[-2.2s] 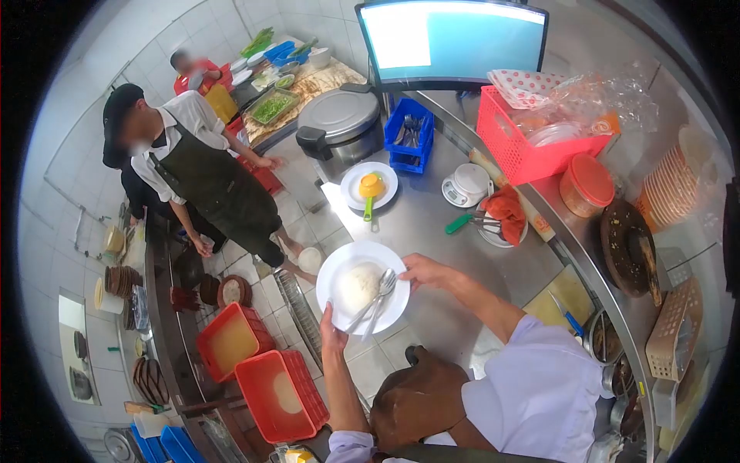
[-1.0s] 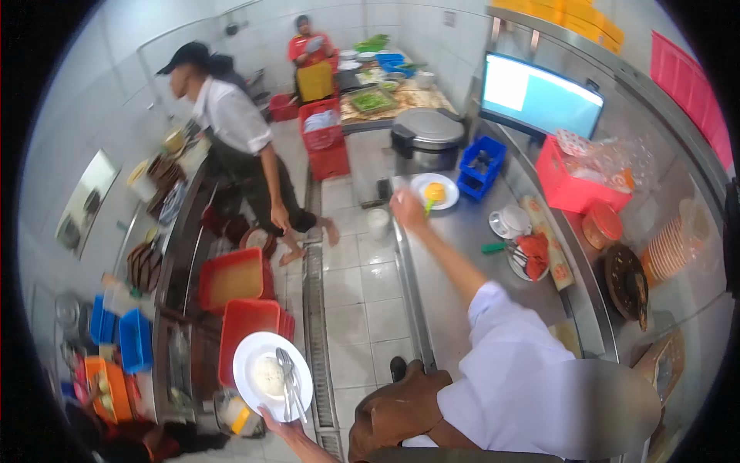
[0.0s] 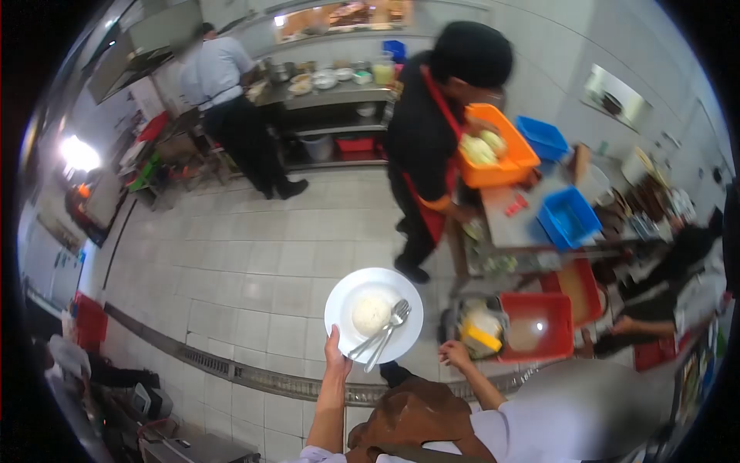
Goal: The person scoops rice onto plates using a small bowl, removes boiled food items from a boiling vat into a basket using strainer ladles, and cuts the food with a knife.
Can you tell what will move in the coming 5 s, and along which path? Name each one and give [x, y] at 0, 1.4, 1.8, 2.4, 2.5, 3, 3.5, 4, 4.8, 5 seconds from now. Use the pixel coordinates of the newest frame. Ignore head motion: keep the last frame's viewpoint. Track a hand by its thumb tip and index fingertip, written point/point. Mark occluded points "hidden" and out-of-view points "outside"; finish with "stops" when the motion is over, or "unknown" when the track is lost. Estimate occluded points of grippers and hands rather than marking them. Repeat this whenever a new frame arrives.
white plate of rice with spoon and fork: [373, 315] [355, 48] [369, 29] [376, 18] [376, 19] [378, 23] [350, 12] hidden hidden hidden
left hand: [333, 324]/[343, 313] [316, 85]/[318, 89] [325, 53]/[325, 54] [325, 97]/[324, 99] [329, 99]/[328, 102] [332, 96]/[329, 101] [322, 120]/[320, 124] [279, 133]/[279, 137] [317, 278]/[326, 278] [288, 303]/[297, 302]
right hand: [440, 345]/[440, 348] [365, 52]/[364, 54] [377, 32]/[377, 33] [380, 19]/[380, 20] [380, 20]/[380, 20] [378, 23]/[378, 23] [353, 15]/[355, 14] [270, 71]/[267, 71] [148, 267]/[147, 271] [165, 309]/[165, 315]

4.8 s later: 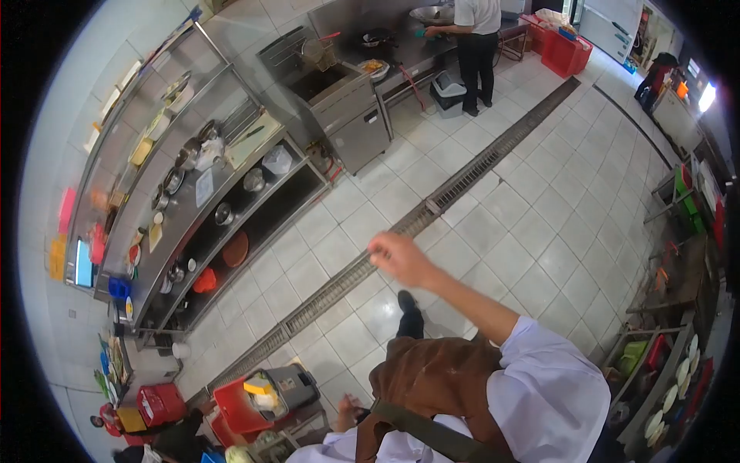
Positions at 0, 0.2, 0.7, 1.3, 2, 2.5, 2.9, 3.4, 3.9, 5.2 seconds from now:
left hand: [345, 386]/[349, 388] [354, 348]/[358, 352] [305, 206]/[307, 209] [336, 204]/[335, 208] [256, 191]/[256, 191] [242, 208]/[241, 209] [228, 245]/[231, 247] [249, 178]/[251, 182] [278, 183]/[277, 188] [406, 132]/[405, 136]
right hand: [377, 258]/[378, 252] [354, 243]/[354, 238] [359, 126]/[361, 126] [328, 86]/[328, 86] [263, 118]/[264, 118] [185, 67]/[188, 62] [187, 69]/[190, 72] [228, 117]/[229, 117] [312, 150]/[312, 152] [396, 247]/[394, 247]

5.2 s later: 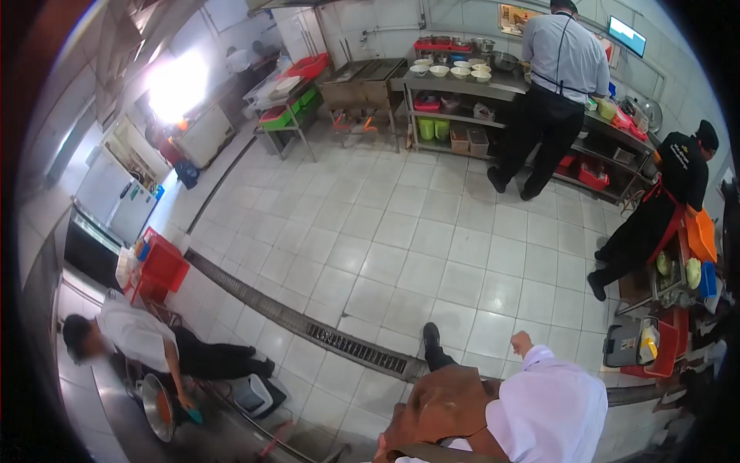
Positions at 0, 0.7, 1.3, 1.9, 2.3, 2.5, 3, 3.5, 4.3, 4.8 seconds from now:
long-handled metal strainer ladle: hidden hidden hidden hidden hidden hidden [344, 57] [345, 58] [338, 66] [342, 73]
left hand: [383, 410]/[387, 411] [358, 288]/[361, 291] [335, 146]/[336, 147] [309, 147]/[309, 149] [300, 134]/[300, 137] [301, 116]/[301, 118] [293, 116]/[292, 118] [292, 121]/[291, 125] [288, 122]/[288, 127] [288, 126]/[287, 130]
right hand: [512, 342]/[512, 344] [410, 222]/[411, 227] [439, 171]/[438, 174] [354, 108]/[356, 109] [327, 88]/[328, 89] [331, 74]/[333, 74] [342, 53]/[351, 48] [344, 48]/[344, 50] [333, 52]/[335, 53] [333, 57]/[335, 58]

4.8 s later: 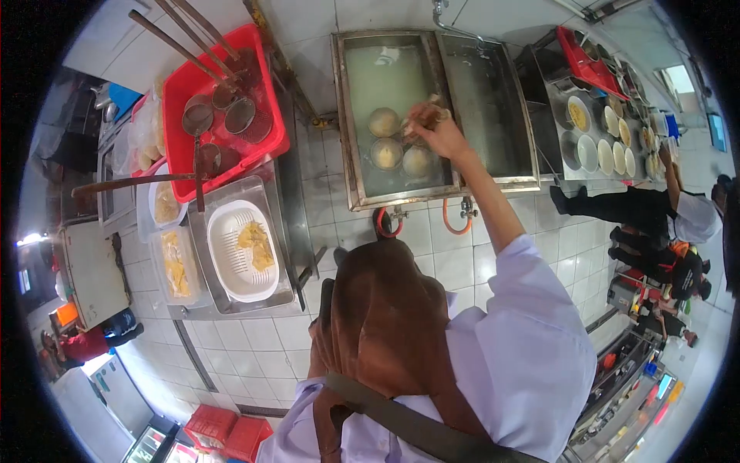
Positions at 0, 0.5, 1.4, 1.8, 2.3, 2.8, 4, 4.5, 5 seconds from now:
long-handled metal strainer ladle: [386, 153] [384, 167] [371, 169] [371, 169] [371, 169] [375, 168] [376, 191] [374, 199] [366, 203]
long-handled metal strainer ladle: [417, 161] [413, 179] [400, 180] [400, 180] [400, 180] [402, 177] [407, 192] [406, 205] [398, 213]
left hand: [328, 319]/[325, 318] [321, 313]/[319, 312] [316, 322]/[318, 319] [318, 318]/[320, 317] [323, 319]/[323, 318] [320, 315]/[319, 314] [307, 312]/[306, 312] [301, 314]/[299, 313] [293, 325]/[294, 325]
right hand: [412, 125]/[413, 119] [433, 174]/[426, 170] [462, 152]/[462, 148] [447, 134]/[440, 138] [427, 139]/[422, 137] [420, 142]/[413, 134] [421, 219]/[423, 225] [416, 229]/[424, 238] [416, 244]/[423, 254]

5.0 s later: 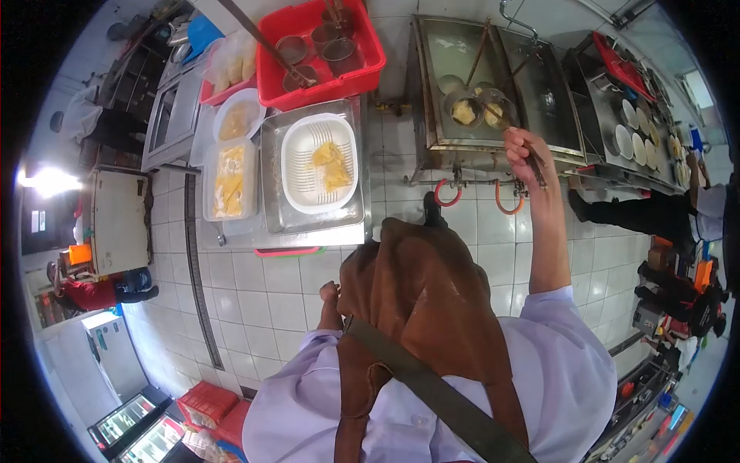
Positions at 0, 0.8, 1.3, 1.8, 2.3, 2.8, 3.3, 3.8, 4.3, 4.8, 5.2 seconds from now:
long-handled metal strainer ladle: [462, 110] [459, 123] [469, 106] [440, 107] [291, 161] [288, 167] [288, 158] [277, 153] [377, 127] [504, 116] [486, 115]
long-handled metal strainer ladle: [495, 110] [491, 128] [504, 108] [481, 94] [320, 120] [320, 142] [301, 119] [296, 101] [442, 91] [530, 124] [520, 128]
left hand: [336, 282]/[336, 283] [265, 258]/[256, 254] [268, 239]/[257, 234] [276, 220]/[264, 213] [362, 222]/[368, 208] [375, 221]/[371, 212] [362, 222]/[358, 214] [358, 223]/[353, 214] [422, 229]/[418, 217] [500, 149]/[499, 140] [494, 90]/[493, 94]
right hand: [513, 129]/[520, 137] [510, 139]/[516, 146] [522, 132]/[530, 142] [518, 171]/[518, 166] [410, 246]/[400, 228] [395, 223]/[393, 232] [380, 197]/[386, 205] [376, 188]/[384, 203] [493, 198]/[497, 213] [537, 149]/[540, 155] [525, 87]/[524, 91]

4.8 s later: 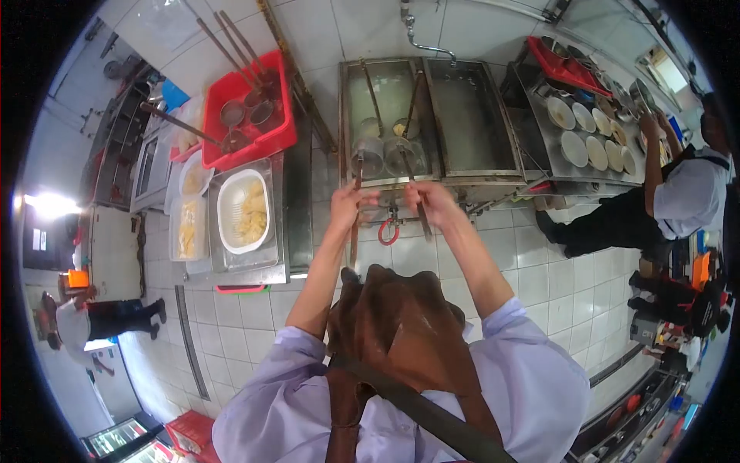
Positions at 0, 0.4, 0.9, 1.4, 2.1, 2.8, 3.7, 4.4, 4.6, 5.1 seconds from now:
long-handled metal strainer ladle: [368, 156] [367, 156] [363, 146] [360, 142] [327, 120] [177, 100] [199, 115] [221, 116] stops
long-handled metal strainer ladle: [402, 156] [410, 164] [413, 165] [406, 160] [386, 131] [222, 101] [235, 115] [247, 122] stops
left hand: [362, 190]/[368, 180] [372, 130]/[378, 133] [369, 112]/[372, 93] [321, 150]/[318, 124] [220, 116]/[217, 109] [208, 235]/[201, 228] [212, 249]/[205, 243] [229, 232]/[221, 227] [225, 215]/[208, 210] [187, 131]/[177, 125]
right hand: [410, 181]/[411, 186] [409, 118]/[405, 122] [406, 119]/[411, 109] [361, 110]/[365, 116] [339, 53]/[344, 65] [171, 31]/[177, 44] [176, 48]/[184, 55] [264, 75]/[265, 62] [396, 73]/[414, 59] [368, 92]/[374, 67]

